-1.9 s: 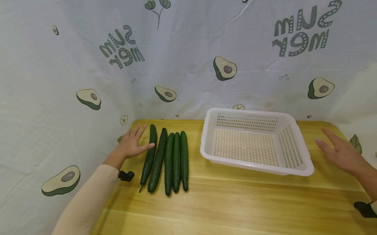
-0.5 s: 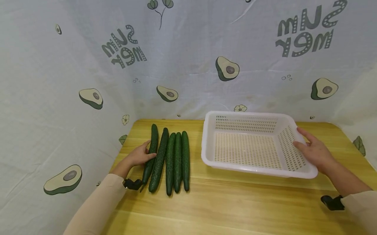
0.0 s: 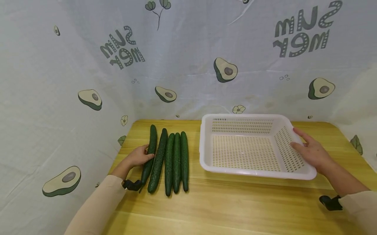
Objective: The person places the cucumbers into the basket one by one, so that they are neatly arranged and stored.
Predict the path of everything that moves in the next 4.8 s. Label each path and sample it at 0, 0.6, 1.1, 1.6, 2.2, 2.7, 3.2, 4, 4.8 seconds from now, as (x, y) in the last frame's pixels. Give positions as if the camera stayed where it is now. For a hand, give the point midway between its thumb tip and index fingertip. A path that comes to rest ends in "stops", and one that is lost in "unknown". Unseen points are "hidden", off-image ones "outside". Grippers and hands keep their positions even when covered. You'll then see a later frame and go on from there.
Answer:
white plastic basket: (252, 146) (252, 146) (252, 146) (249, 148) (245, 152) stops
long cucumber with stem: (150, 155) (146, 149) (146, 145) (152, 140) (171, 136) (188, 131) (210, 129) (228, 136) (233, 135)
left hand: (158, 150) (152, 145) (151, 143) (156, 140) (175, 138) (191, 136) (206, 136) (222, 138) (228, 132)
right hand: (303, 134) (303, 134) (303, 134) (301, 137) (297, 140) stops

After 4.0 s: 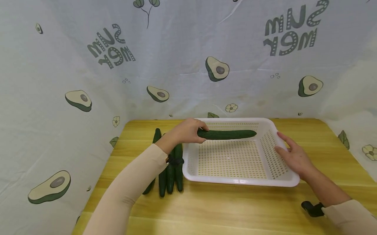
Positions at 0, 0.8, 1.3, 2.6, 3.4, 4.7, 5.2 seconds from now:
long dark green cucumber: (153, 162) (153, 162) (153, 162) hidden (153, 160) (150, 154) (145, 149)
left hand: (215, 137) (221, 131) (215, 129) (181, 124) (156, 154) (153, 154) (147, 152)

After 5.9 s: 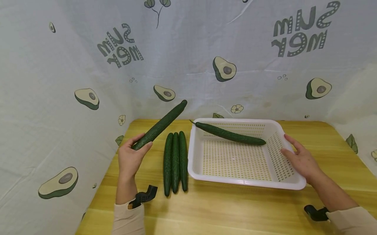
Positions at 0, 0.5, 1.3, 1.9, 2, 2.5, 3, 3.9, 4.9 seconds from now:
long dark green cucumber: (158, 128) (183, 124) (221, 138) (232, 138) (232, 138) (233, 140) (232, 139) (232, 138) (232, 142)
left hand: (154, 139) (170, 137) (207, 138) (230, 134) (231, 134) (223, 132) (219, 127) (213, 129) (205, 129)

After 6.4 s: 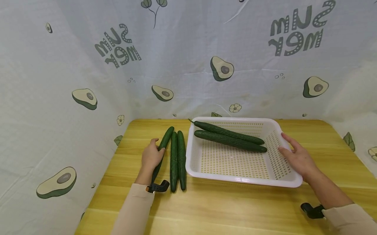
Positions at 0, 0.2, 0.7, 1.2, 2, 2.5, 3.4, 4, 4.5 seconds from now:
green cucumber: (161, 153) (160, 151) (161, 150) (158, 145) (158, 131) (173, 126) (218, 139) (232, 149) (236, 152)
left hand: (167, 144) (168, 144) (164, 155) (161, 153) (158, 143) (170, 139) (208, 144) (232, 150) (241, 152)

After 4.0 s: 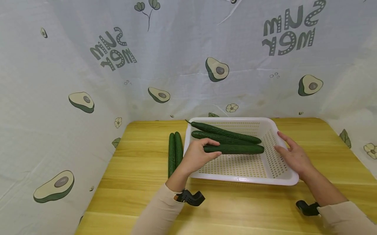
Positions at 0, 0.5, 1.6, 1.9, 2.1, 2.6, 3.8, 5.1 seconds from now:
green cucumber: (171, 163) (171, 163) (171, 163) (171, 163) (171, 163) (171, 163) (171, 162) (162, 152)
left hand: (228, 150) (237, 151) (216, 140) (214, 141) (213, 139) (213, 139) (177, 153) (168, 154)

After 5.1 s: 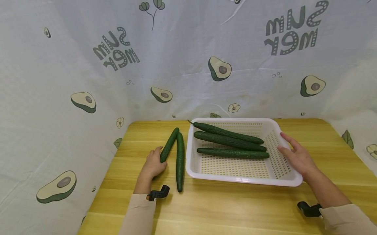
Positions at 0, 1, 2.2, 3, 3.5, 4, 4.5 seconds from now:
green cucumber: (165, 152) (160, 139) (190, 131) (231, 152) (237, 156) stops
left hand: (170, 155) (163, 143) (183, 140) (227, 154) (241, 157) (239, 158) (237, 159)

